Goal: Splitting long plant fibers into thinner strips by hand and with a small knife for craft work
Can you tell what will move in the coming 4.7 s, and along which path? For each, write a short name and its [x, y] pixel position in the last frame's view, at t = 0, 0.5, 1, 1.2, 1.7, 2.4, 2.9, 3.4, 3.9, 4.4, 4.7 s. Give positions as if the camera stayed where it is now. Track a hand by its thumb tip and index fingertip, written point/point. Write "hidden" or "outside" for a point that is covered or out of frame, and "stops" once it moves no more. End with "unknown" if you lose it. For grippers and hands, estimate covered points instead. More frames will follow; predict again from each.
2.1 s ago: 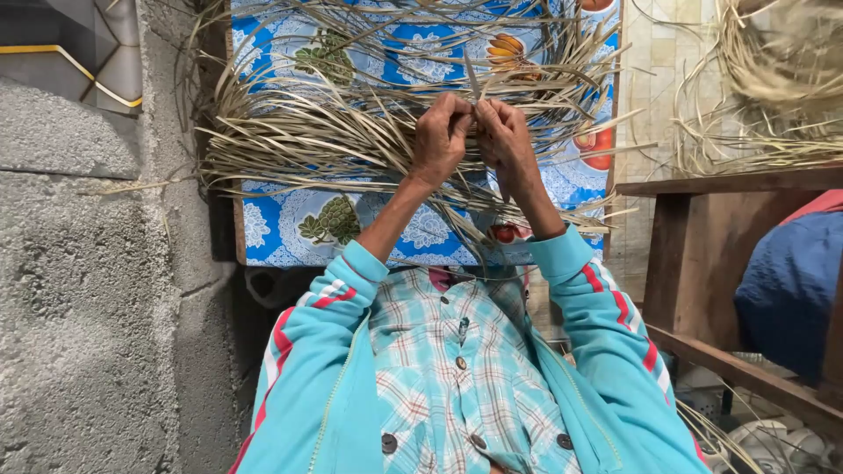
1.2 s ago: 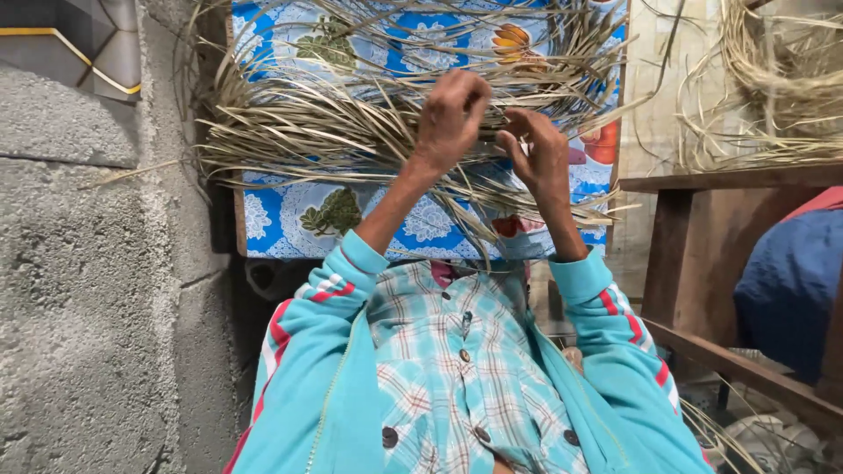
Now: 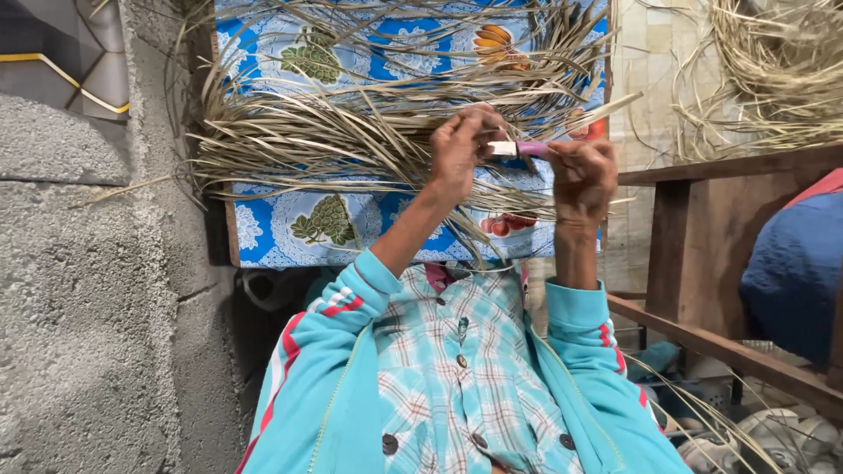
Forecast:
long dried fiber strip: [527, 141] [541, 158] [500, 168] [508, 167] [545, 135] [493, 127] [460, 125] [450, 192] [462, 198] stops
left hand: [480, 112]/[488, 111] [426, 113]/[437, 113] [504, 184]/[507, 185] [495, 190]/[501, 194] [457, 161]/[464, 163] [319, 138]/[325, 142] [263, 125]/[271, 131] [442, 181]/[445, 190] [458, 206]/[457, 203] stops
right hand: [581, 149]/[582, 156] [669, 175]/[668, 188] [497, 166]/[495, 165] [524, 146]/[518, 148] [644, 106]/[635, 105] [648, 99]/[633, 103] [648, 98]/[633, 100] [486, 157]/[485, 133] [475, 205]/[473, 200] [470, 207]/[470, 206] [466, 205]/[469, 209]

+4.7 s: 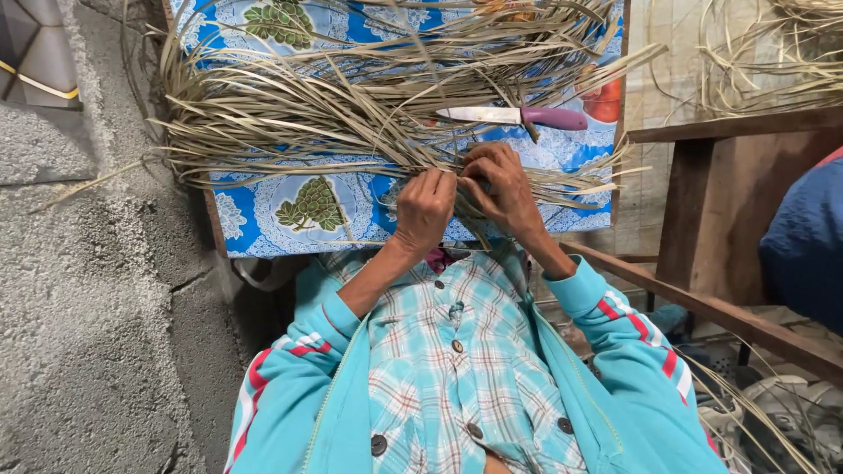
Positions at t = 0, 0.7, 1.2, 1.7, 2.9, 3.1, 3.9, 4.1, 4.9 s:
long dried fiber strip: [458, 176] [442, 169] [441, 168] [442, 171] [442, 175] [444, 177] [443, 185] [442, 178] [443, 173]
left hand: [454, 180]/[452, 182] [437, 180]/[438, 180] [439, 179]/[438, 178] [442, 184]/[440, 181] [438, 182]/[436, 178] [439, 180]/[437, 178] [443, 176]/[440, 176] [442, 175]/[440, 174] [436, 175]/[435, 176]
right hand: [461, 180]/[464, 183] [452, 180]/[446, 175] [450, 175]/[449, 173] [449, 171]/[446, 170] [450, 193]/[449, 186] [448, 192]/[448, 186] [449, 200]/[454, 196] [450, 198]/[450, 184] [800, 94]/[819, 99]

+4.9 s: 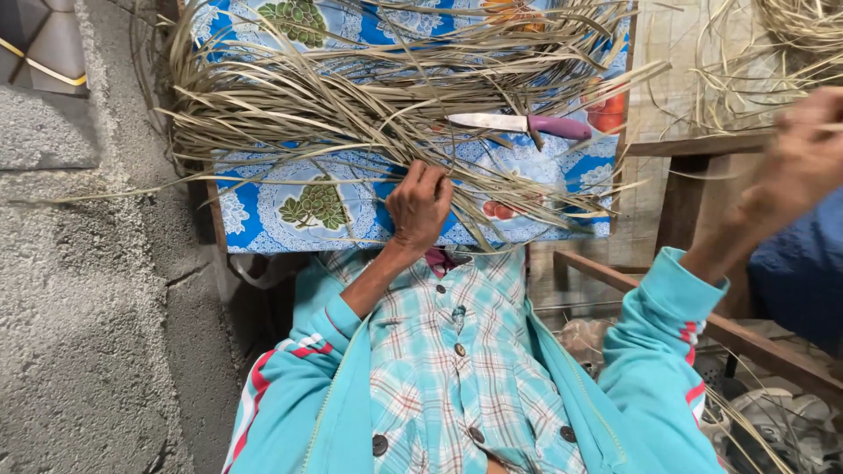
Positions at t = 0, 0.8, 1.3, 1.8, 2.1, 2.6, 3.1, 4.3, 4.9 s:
long dried fiber strip: [450, 175] [460, 166] [449, 159] [445, 174] [448, 180] [444, 180] [488, 186] [331, 116] hidden
left hand: [443, 177]/[443, 178] [453, 169]/[453, 165] [448, 160]/[447, 154] [469, 163]/[458, 160] [433, 145]/[456, 168] [421, 143]/[438, 164] [393, 130]/[410, 151] [195, 45]/[248, 76] [239, 49]/[131, 46]
right hand: [802, 112]/[820, 118] [462, 173]/[450, 180] [450, 175]/[442, 176] [451, 191]/[447, 198] [455, 187]/[450, 215] [451, 195]/[453, 210] [554, 201]/[555, 216] [474, 208]/[471, 201] [516, 135]/[517, 133]

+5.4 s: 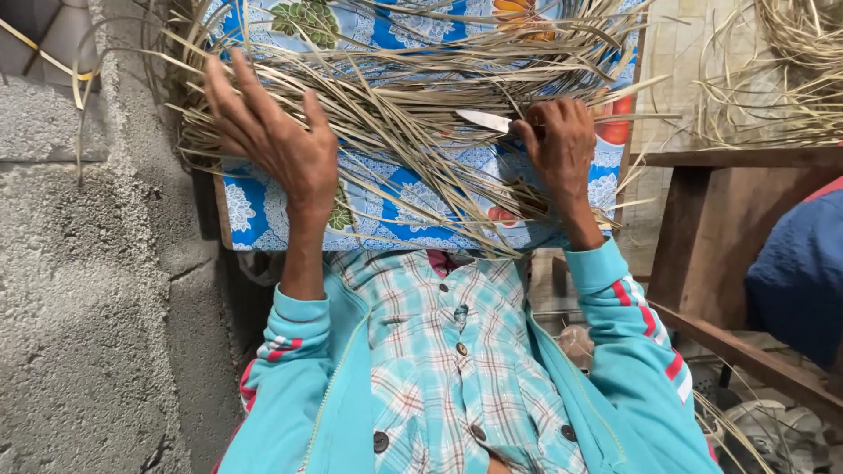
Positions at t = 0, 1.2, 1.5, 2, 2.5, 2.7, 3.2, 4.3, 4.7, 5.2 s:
small knife with purple handle: [527, 130] [548, 140] stops
long dried fiber strip: hidden hidden [533, 146] [529, 138] [520, 148] [508, 160] [498, 161] [536, 134] [547, 129] [499, 155]
left hand: [312, 85]/[234, 55] [456, 183]/[458, 176] [462, 174]/[467, 157] [463, 182]/[463, 185] [455, 172]/[453, 183] [451, 178]/[454, 184] [456, 180]/[454, 184] [474, 153]/[474, 151] [469, 147]/[468, 159] [488, 142]/[486, 147]
right hand: [513, 121]/[537, 119] [515, 186]/[523, 181] [539, 148]/[535, 157] [538, 141]/[536, 141] [529, 152]/[527, 148] [516, 165]/[512, 162] [508, 166]/[504, 162] [616, 100]/[619, 112] [651, 92]/[643, 102] [515, 164]/[518, 166]

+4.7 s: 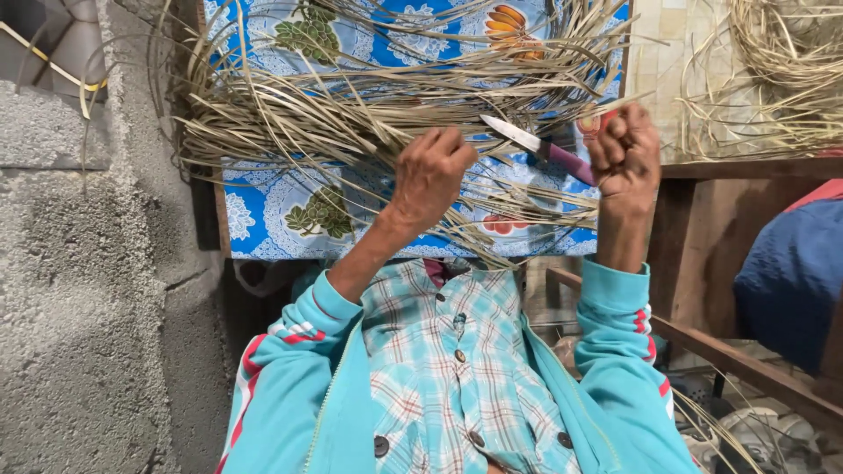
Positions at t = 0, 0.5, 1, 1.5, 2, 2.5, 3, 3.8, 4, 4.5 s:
long dried fiber strip: [540, 137] [495, 159] [508, 152] [500, 155] [497, 154] [500, 146] [502, 147] [515, 142] [511, 140] [487, 151]
left hand: [466, 153]/[465, 164] [484, 147]/[483, 151] [489, 164]/[494, 167] [496, 161]/[506, 160] [488, 156]/[496, 155] [495, 159]/[499, 166] [497, 164]/[497, 176] [492, 182]/[488, 197] [484, 173]/[484, 188] [484, 166]/[490, 173]
right hand: [637, 102]/[630, 112] [510, 168]/[513, 171] [526, 143]/[525, 154] [504, 152]/[505, 158] [504, 149]/[506, 155] [505, 148]/[504, 150] [509, 142]/[511, 146] [538, 98]/[540, 106] [531, 99]/[528, 104] [493, 148]/[490, 150]

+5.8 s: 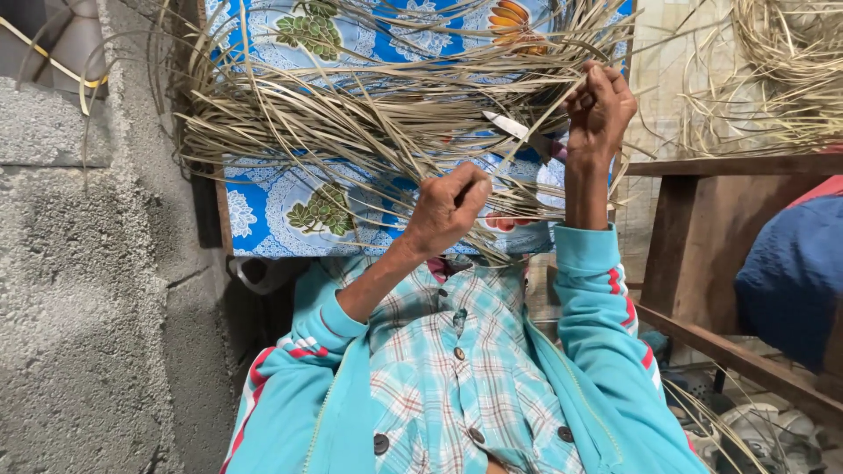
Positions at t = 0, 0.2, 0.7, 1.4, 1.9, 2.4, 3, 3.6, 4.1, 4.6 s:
long dried fiber strip: [533, 130] [511, 126] [506, 152] [504, 173] [511, 198] [504, 196] [481, 201] [502, 158] [492, 158] [474, 151]
left hand: [485, 184]/[486, 195] [478, 165]/[479, 177] [496, 168]/[501, 188] [497, 177]/[503, 178] [482, 215]/[485, 218] [443, 205]/[446, 211] [472, 207]/[473, 223] [391, 234]/[381, 253] [358, 246]/[361, 262] [313, 231]/[324, 232]
right hand: [590, 68]/[589, 69] [551, 108]/[553, 102] [518, 127]/[509, 126] [550, 161]/[520, 160] [548, 159]/[534, 171] [582, 190]/[574, 131] [500, 179]/[491, 179] [633, 58]/[616, 65] [635, 59]/[614, 68] [641, 68]/[618, 75]

